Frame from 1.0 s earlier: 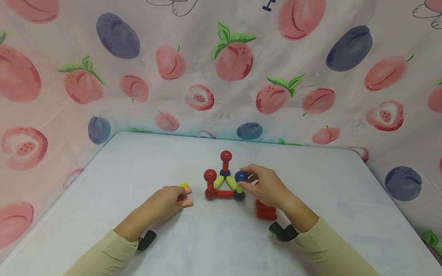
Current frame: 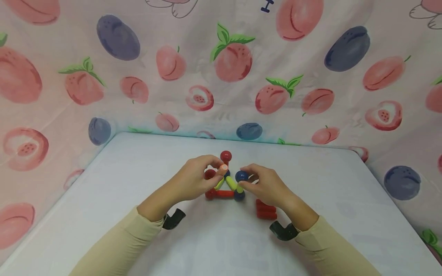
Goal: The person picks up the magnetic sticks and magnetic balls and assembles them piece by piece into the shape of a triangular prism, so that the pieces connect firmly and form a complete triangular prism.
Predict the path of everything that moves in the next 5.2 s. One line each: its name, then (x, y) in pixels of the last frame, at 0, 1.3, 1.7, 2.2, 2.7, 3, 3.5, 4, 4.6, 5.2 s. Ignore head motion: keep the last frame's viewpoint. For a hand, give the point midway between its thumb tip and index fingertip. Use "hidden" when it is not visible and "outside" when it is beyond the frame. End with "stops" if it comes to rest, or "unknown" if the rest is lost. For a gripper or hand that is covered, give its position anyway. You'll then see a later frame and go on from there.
magnetic ball-and-stick structure: (226, 182) (227, 183) (227, 183) (226, 183) (226, 182) (226, 184) (225, 186) (226, 184) (221, 180) (218, 175)
long peach magnetic stick: (219, 172) (227, 182) (227, 183) (226, 186) (226, 186) (224, 187) (219, 188) hidden hidden (213, 168)
left hand: (227, 173) (233, 182) (234, 184) (226, 176) (215, 174) (213, 172) (219, 176) (236, 190) (218, 182) (206, 168)
right hand: (240, 177) (242, 178) (242, 178) (243, 178) (242, 179) (239, 185) (243, 169) (236, 162) (237, 167) (230, 180)

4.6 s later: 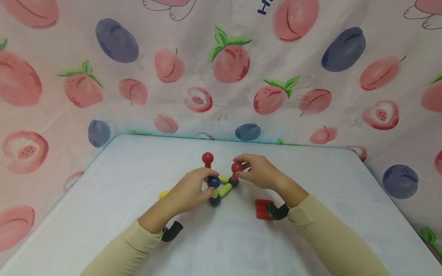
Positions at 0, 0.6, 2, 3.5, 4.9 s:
long peach magnetic stick: (177, 197) (177, 197) (177, 197) (181, 197) (196, 185)
left hand: (217, 182) (205, 169) (200, 168) (189, 196) (206, 186)
right hand: (235, 168) (229, 180) (233, 172) (231, 172) (228, 171)

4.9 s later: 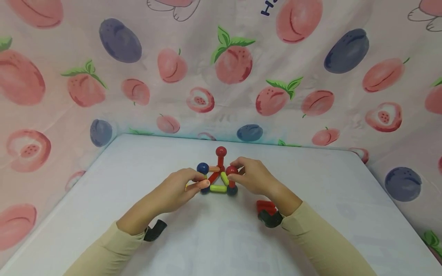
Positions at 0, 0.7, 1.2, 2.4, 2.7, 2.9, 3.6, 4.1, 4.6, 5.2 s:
magnetic ball-and-stick structure: (219, 176) (220, 176) (220, 176) (221, 176) (221, 176) (220, 176) (218, 179) (218, 179) (218, 186) (217, 189)
long peach magnetic stick: (214, 169) (214, 169) (214, 169) (214, 169) (214, 169) (214, 169) (215, 170) (215, 170) (217, 176) (218, 180)
long peach magnetic stick: (198, 186) (216, 171) (218, 174) (222, 179) (219, 181) (219, 181) (215, 182) (216, 183) (209, 187) (206, 187)
left hand: (208, 186) (223, 171) (224, 174) (226, 178) (216, 165) (209, 165) (206, 165) (207, 166) (208, 166) (210, 173)
right hand: (230, 172) (230, 171) (231, 171) (234, 173) (234, 172) (234, 172) (230, 180) (235, 178) (241, 172) (234, 174)

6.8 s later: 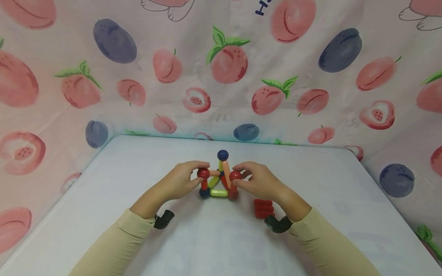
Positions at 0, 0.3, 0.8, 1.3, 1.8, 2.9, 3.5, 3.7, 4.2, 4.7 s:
long yellow magnetic stick: (174, 192) (174, 192) (174, 192) (174, 192) (174, 191) (191, 169) (217, 176) (218, 177) (219, 180) (221, 182)
left hand: (208, 173) (208, 172) (207, 172) (183, 180) (177, 191) (198, 169) (222, 176) (223, 178) (223, 182) (224, 184)

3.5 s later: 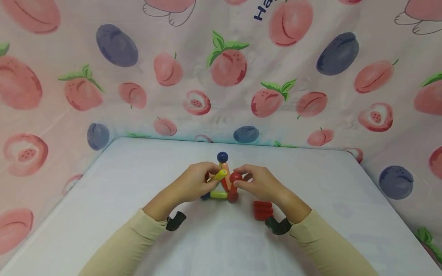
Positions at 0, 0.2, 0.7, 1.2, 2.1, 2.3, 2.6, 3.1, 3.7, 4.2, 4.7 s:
long yellow magnetic stick: (217, 177) (217, 178) (219, 181) (220, 183) stops
left hand: (222, 178) (223, 179) (222, 183) (223, 185) (222, 180) (216, 174) (208, 173) stops
right hand: (234, 178) (234, 178) (234, 177) (235, 177) (234, 177) (234, 177) (233, 177) (233, 178) (249, 185) (263, 201) (263, 201)

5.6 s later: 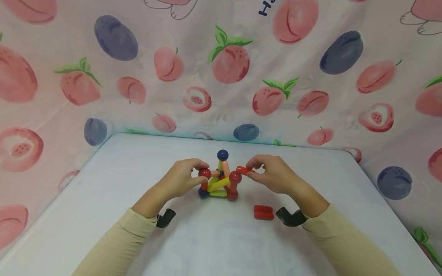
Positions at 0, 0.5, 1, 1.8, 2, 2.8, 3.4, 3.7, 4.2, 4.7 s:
long peach magnetic stick: (227, 170) (227, 170) (227, 170) (227, 170) (227, 170) (231, 178) (226, 184) stops
long peach magnetic stick: (215, 172) hidden hidden hidden hidden (223, 175) (223, 170) (226, 168) stops
short red magnetic stick: (245, 171) (222, 171) (219, 175) (218, 175) (219, 175) (216, 178) (213, 167) (215, 164) stops
left hand: (210, 174) (209, 173) (209, 174) (208, 173) (208, 171) (224, 182) (215, 180) (210, 173) stops
right hand: (247, 172) (224, 173) (220, 177) (225, 175) (230, 175) (236, 161) (239, 168) (241, 173) (243, 173) (257, 189)

